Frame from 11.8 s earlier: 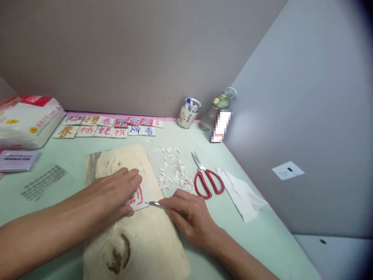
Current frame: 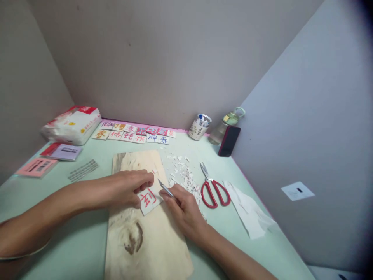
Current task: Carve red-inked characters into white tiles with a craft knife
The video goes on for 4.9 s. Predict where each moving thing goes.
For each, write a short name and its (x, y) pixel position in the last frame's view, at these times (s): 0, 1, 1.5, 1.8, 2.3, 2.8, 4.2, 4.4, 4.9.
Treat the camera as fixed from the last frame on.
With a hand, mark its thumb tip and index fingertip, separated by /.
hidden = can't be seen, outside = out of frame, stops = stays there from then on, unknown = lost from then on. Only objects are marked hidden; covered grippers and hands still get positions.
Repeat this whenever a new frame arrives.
white square tile with red character: (148, 201) (142, 276) outside outside outside (140, 277) (140, 279) outside outside
silver craft knife: (167, 191) (168, 201) (164, 204) (165, 205) (165, 205) (168, 201) stops
left hand: (133, 203)/(140, 191) (145, 217)/(136, 197) (143, 220)/(138, 201) (140, 220)/(138, 202) (141, 220)/(138, 202) (147, 236)/(143, 194) (143, 219)/(145, 197) (143, 219)/(144, 201) (142, 219)/(140, 200)
right hand: (166, 196)/(160, 200) (153, 219)/(160, 214) (152, 222)/(155, 217) (152, 222)/(154, 217) (153, 223)/(155, 218) (155, 218)/(156, 213) stops

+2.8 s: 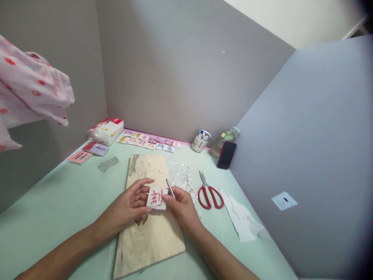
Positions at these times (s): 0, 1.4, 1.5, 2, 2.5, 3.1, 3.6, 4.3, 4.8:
white square tile with red character: (156, 198) (156, 198) (157, 199) (156, 200) (158, 199) (147, 194) (152, 182) (158, 180) (160, 178)
silver craft knife: (170, 187) (170, 188) (170, 188) (169, 188) (171, 188) (170, 182) (186, 161) (182, 165) (182, 165)
left hand: (154, 209)/(152, 184) (152, 195)/(153, 187) (152, 195)/(152, 188) (152, 194)/(150, 187) (151, 198)/(150, 184) (154, 206)/(152, 187) (154, 190)/(153, 172) (147, 193)/(157, 177) (149, 194)/(157, 182)
right hand: (161, 195)/(161, 197) (163, 194)/(161, 198) (163, 194)/(161, 198) (162, 196)/(160, 199) (163, 193)/(162, 198) (168, 185)/(162, 192) (182, 161)/(184, 160) (202, 143)/(206, 141) (202, 132)/(206, 131)

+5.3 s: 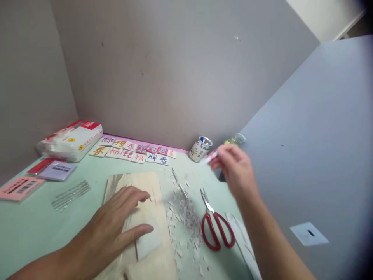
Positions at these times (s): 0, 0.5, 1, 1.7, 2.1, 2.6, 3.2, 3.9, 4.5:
white marker with red tip: (212, 156) (161, 253) (161, 262) (170, 268) (184, 241) (172, 249) (171, 245) (173, 252) (169, 252)
left hand: (149, 226)/(150, 205) (163, 258)/(145, 268) unknown
right hand: (216, 147)/(212, 154) (166, 241)/(169, 238) (177, 241)/(185, 251) outside/(163, 224) (173, 235)/(160, 227) (154, 239)/(153, 248) (157, 231)/(159, 245) (158, 236)/(161, 252) (154, 237)/(156, 253)

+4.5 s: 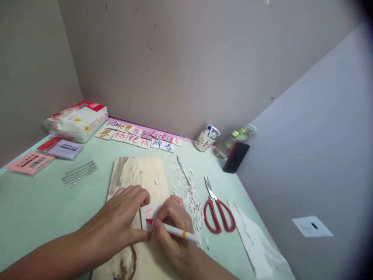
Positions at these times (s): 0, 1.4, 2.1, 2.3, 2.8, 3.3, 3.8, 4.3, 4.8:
white marker with red tip: (174, 230) (180, 225) (179, 219) (180, 220) (180, 221) (180, 222) (181, 224) (185, 223) (175, 230)
left hand: (140, 227)/(142, 214) (135, 230)/(142, 213) (137, 229)/(142, 213) (137, 228)/(142, 213) (137, 229)/(142, 213) (137, 228)/(142, 212) (137, 227)/(141, 212) (136, 227)/(142, 212) (133, 230)/(142, 213)
right hand: (159, 216)/(162, 230) (168, 209)/(169, 225) (168, 205)/(168, 217) (169, 206)/(170, 219) (167, 205)/(169, 220) (169, 207)/(169, 220) (169, 209)/(170, 222) (170, 209)/(171, 224) (160, 218)/(164, 232)

